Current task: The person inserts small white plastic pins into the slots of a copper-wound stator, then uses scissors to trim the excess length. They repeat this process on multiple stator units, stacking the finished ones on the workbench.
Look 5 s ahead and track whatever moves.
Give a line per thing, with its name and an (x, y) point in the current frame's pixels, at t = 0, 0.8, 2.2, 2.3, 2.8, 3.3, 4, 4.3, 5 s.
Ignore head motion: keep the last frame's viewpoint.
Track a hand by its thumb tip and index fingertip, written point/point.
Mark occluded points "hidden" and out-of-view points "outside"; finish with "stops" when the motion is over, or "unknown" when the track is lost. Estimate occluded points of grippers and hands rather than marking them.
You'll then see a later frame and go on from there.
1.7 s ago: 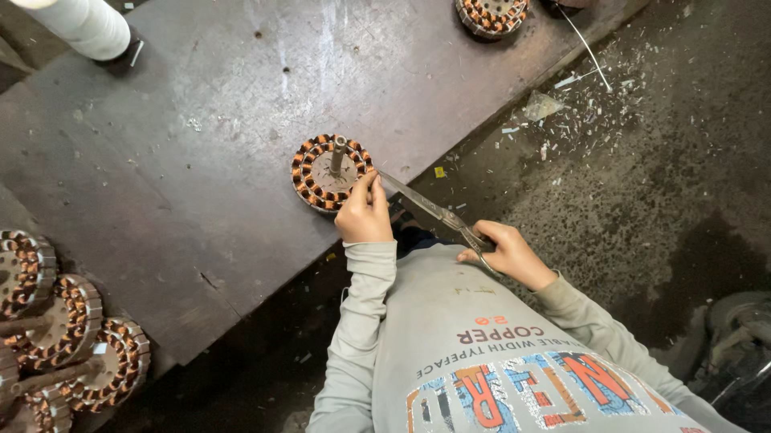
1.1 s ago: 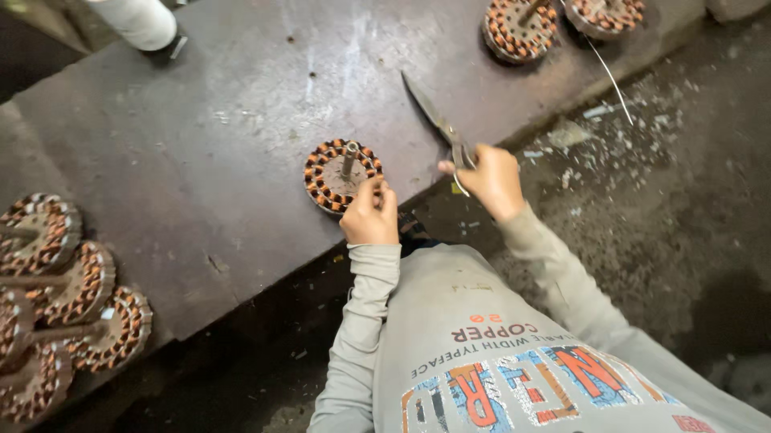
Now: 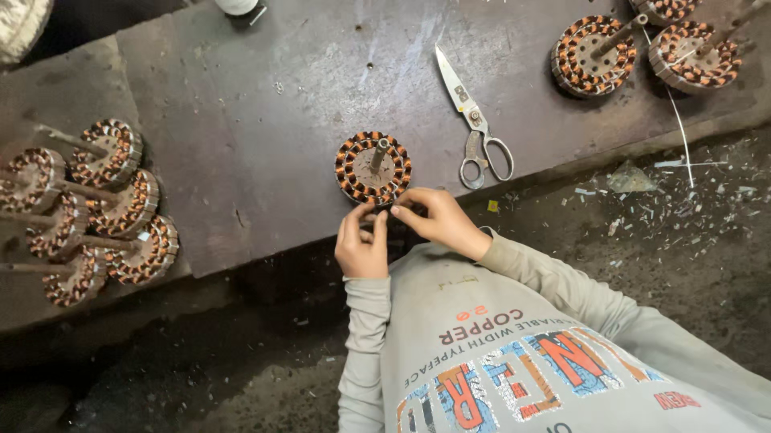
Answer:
copper-wound stator with shaft: (372, 170) (394, 153) (397, 147) (397, 148) (383, 155) (365, 162) (371, 161) stops
left hand: (382, 213)/(370, 206) (410, 195)/(409, 186) (413, 187)/(415, 178) (413, 186)/(412, 177) (390, 177)/(394, 172) (381, 190)/(381, 187) (382, 190)/(389, 180) stops
right hand: (397, 212)/(398, 208) (429, 200)/(424, 205) (424, 186)/(425, 185) (430, 182)/(431, 183) (447, 182)/(431, 170) (397, 190)/(390, 178) (394, 199)/(387, 189) (392, 180)/(389, 171) (387, 180)/(387, 171)

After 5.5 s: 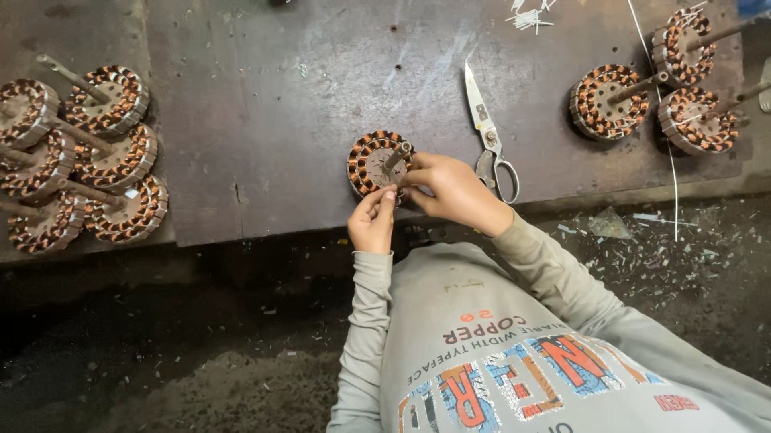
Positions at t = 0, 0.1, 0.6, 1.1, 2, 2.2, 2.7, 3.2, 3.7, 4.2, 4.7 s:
copper-wound stator with shaft: (381, 165) (382, 166) (383, 167) (387, 162) (411, 155) (421, 159) (550, 153) (575, 112) (526, 123) (513, 105) (513, 105)
left hand: (390, 195)/(393, 187) (391, 194)/(391, 190) (385, 182)/(382, 192) (397, 181)/(396, 181) (413, 194)/(405, 189) (410, 198)/(386, 177) (381, 220)/(370, 210) (715, 423)/outside (482, 378)/(511, 363) (1, 245)/outside (39, 57)/outside
right hand: (412, 194)/(402, 182) (418, 187)/(413, 176) (437, 175)/(440, 167) (418, 182)/(418, 191) (424, 164)/(433, 129) (427, 149)/(427, 128) (573, 137)/(577, 130) (589, 94)/(600, 84) (532, 104)/(540, 101) (518, 152)/(553, 122) (478, 154)/(488, 143)

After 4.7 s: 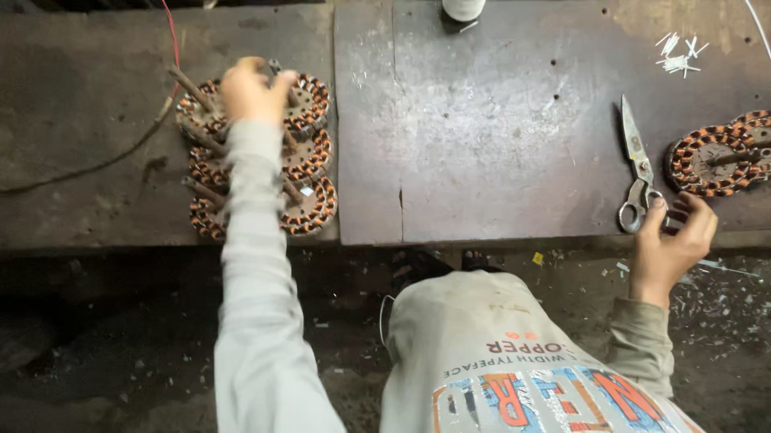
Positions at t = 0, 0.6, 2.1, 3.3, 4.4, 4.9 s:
copper-wound stator with shaft: (293, 102) (315, 64) (457, 193) (463, 189) (472, 188) (543, 190)
left hand: (291, 76)/(261, 66) (319, 45)/(304, 41) (471, 210)/(464, 209) (475, 220)/(448, 189) (487, 201)/(479, 196) (386, 264)/(375, 257)
right hand: (663, 214)/(679, 207) (697, 292)/(706, 293) (512, 235)/(515, 220) outside (618, 362)/(620, 373) (589, 312)/(581, 311)

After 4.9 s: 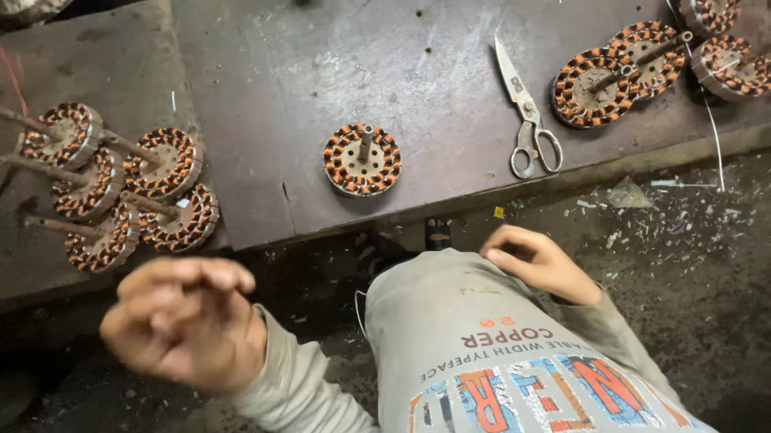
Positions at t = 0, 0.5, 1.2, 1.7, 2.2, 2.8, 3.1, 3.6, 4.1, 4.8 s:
copper-wound stator with shaft: (363, 160) (358, 159) (353, 161) (353, 161) (343, 168) (355, 169) (354, 167) (360, 159) (361, 162) (342, 175)
left hand: (193, 280)/(182, 276) (375, 177)/(355, 165) (381, 199)/(380, 190) (362, 196)/(359, 181) (314, 235)/(305, 229) (347, 192)/(339, 189) (335, 206)/(332, 203) (343, 204)/(339, 200) (346, 205)/(344, 202) (337, 193)/(336, 188)
right hand: (491, 258)/(487, 258) (423, 256)/(425, 249) (382, 199)/(365, 176) (367, 240)/(346, 225) (361, 172)/(350, 157) (384, 180)/(386, 172) (379, 215)/(373, 206) (391, 121)/(378, 114) (351, 143)/(346, 129) (370, 215)/(367, 204)

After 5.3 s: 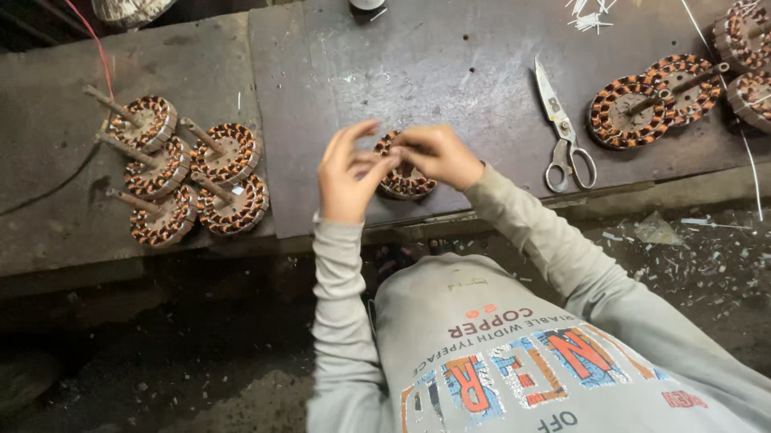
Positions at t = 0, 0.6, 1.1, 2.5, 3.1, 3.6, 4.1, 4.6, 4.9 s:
large metal scissors: (564, 127) (564, 127) (564, 127) (504, 220) (477, 174) (516, 149) (521, 154) (506, 125) (506, 125)
left hand: (395, 163)/(379, 136) (409, 166)/(411, 161) (405, 159)/(403, 153) (400, 152)/(403, 147) (397, 151)/(398, 145) (349, 141)/(348, 131) (391, 193)/(382, 186) (389, 183)/(385, 179) (381, 180)/(376, 181)
right hand: (396, 155)/(391, 149) (437, 120)/(429, 127) (563, 177)/(580, 160) (518, 269)/(535, 247) (490, 220)/(518, 202) (518, 189)/(544, 201) (508, 194)/(537, 196) (517, 134)/(525, 131) (545, 15)/(553, 3)

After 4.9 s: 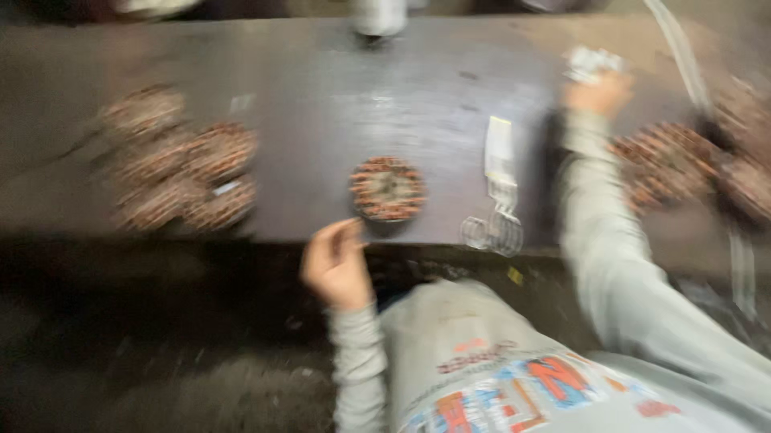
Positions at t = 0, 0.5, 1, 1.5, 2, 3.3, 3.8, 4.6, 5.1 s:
copper-wound stator with shaft: (387, 189) (365, 182) (363, 197) (388, 172) stops
small white plastic pin: hidden hidden hidden (496, 232) (487, 244) (451, 224) (450, 220) hidden hidden
left hand: (359, 223)/(355, 223) (375, 190)/(364, 187) (373, 201)/(368, 195) (383, 215)/(376, 207) (388, 225)/(387, 222) (430, 229)/(428, 219) (432, 224)/(429, 214) (441, 210)/(446, 200) (445, 208)/(450, 199)

